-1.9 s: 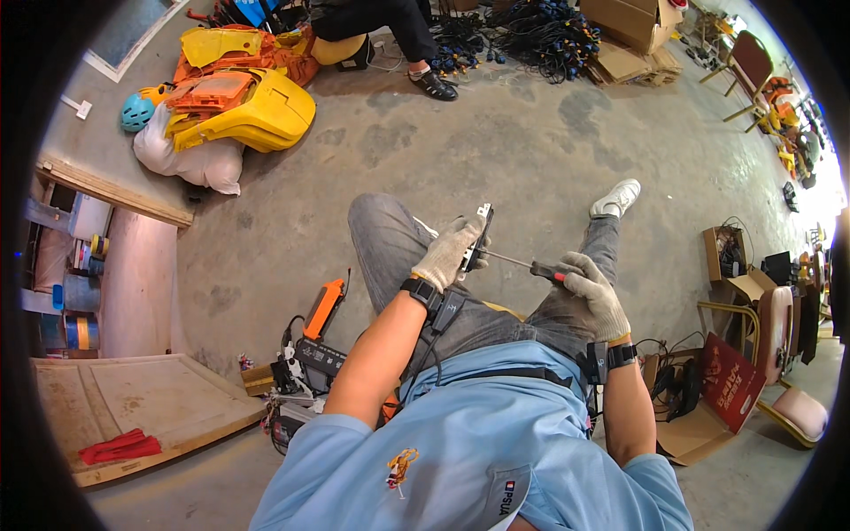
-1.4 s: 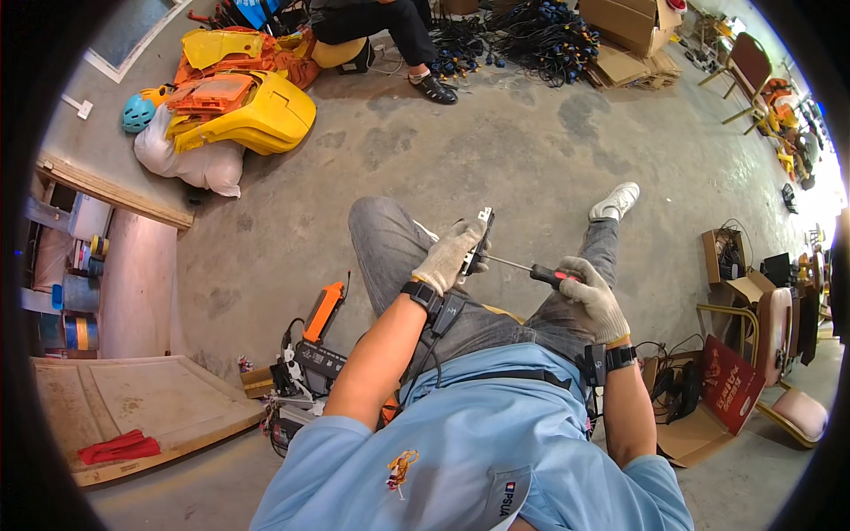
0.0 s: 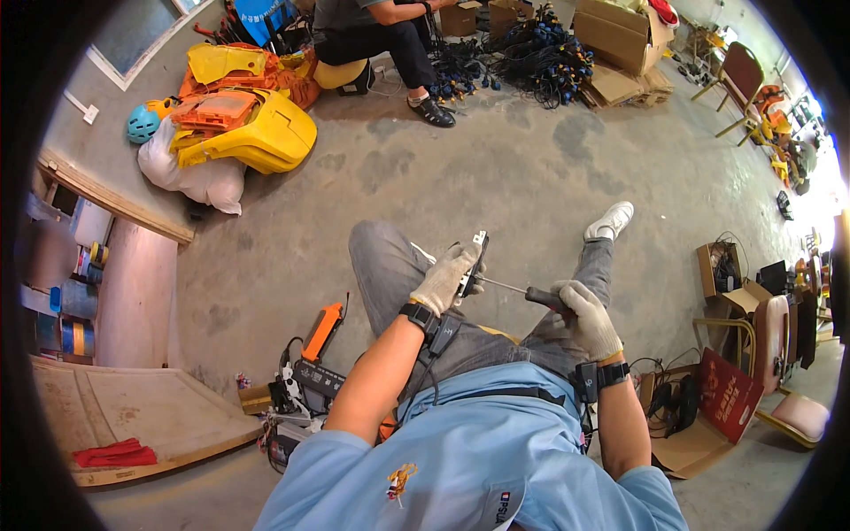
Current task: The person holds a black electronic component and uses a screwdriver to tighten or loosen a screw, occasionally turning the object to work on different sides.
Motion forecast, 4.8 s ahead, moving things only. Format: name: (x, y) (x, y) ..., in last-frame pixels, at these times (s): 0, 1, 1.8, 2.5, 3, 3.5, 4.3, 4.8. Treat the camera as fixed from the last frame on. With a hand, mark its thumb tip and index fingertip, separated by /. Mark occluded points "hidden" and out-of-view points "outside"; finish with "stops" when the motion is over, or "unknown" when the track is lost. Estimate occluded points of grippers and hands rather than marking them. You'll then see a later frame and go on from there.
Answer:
black electronic component with metal brackets: (473, 264) (473, 263) (474, 263) (473, 263) (473, 263) (473, 265) (491, 272) (494, 273)
screwdriver with black and red handle: (531, 293) (530, 294) (532, 290) (530, 291) (530, 292) (546, 268) (500, 267) (498, 269)
left hand: (473, 241)/(480, 257) (474, 241)/(480, 255) (475, 242)/(480, 254) (474, 241)/(480, 255) (474, 241)/(479, 255) (474, 241)/(479, 254) (496, 262)/(495, 265) (497, 253)/(495, 274)
right hand: (565, 294)/(554, 290) (566, 290)/(552, 293) (566, 292)/(556, 287) (565, 292)/(553, 286) (564, 294)/(556, 286) (567, 288)/(554, 284) (496, 288)/(505, 276) (497, 289)/(505, 278)

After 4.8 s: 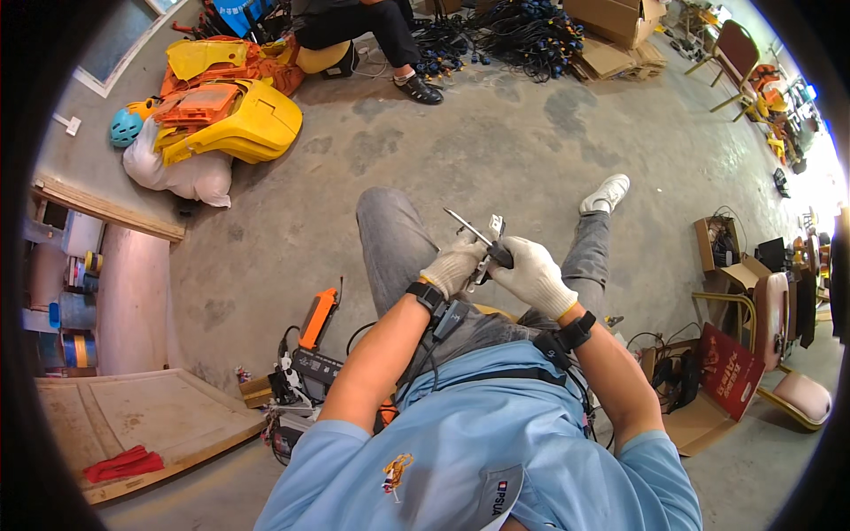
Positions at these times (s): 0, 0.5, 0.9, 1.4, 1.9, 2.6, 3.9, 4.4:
black electronic component with metal brackets: (489, 251) (476, 242) (466, 238) (457, 234) stops
screwdriver with black and red handle: (493, 247) (525, 244) (548, 238) (568, 240) (528, 258) (516, 284) (513, 286) (516, 277)
left hand: (491, 230)/(490, 252) (475, 223)/(480, 231) (457, 216)/(471, 229) (448, 214)/(461, 226) (446, 213)/(467, 224) (452, 211)/(471, 221) (457, 214)/(472, 226) (461, 212)/(475, 219)
right hand: (493, 268)/(500, 256) (518, 266)/(520, 268) (534, 256)/(535, 260) (552, 251)/(552, 253) (550, 280)/(537, 255) (544, 298)/(526, 281) (535, 298)/(520, 284) (553, 278)/(545, 266)

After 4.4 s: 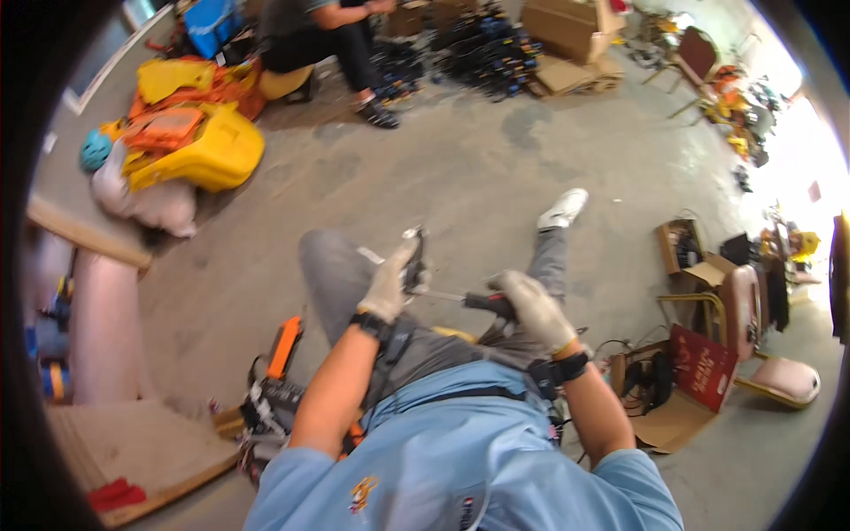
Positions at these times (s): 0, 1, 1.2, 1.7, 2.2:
left hand: (414, 239)/(428, 245) (399, 243)/(412, 261) stops
right hand: (507, 298)/(499, 287) (495, 285)/(487, 289) (495, 293)/(491, 280) (492, 291)/(485, 291) (498, 283)/(485, 290)

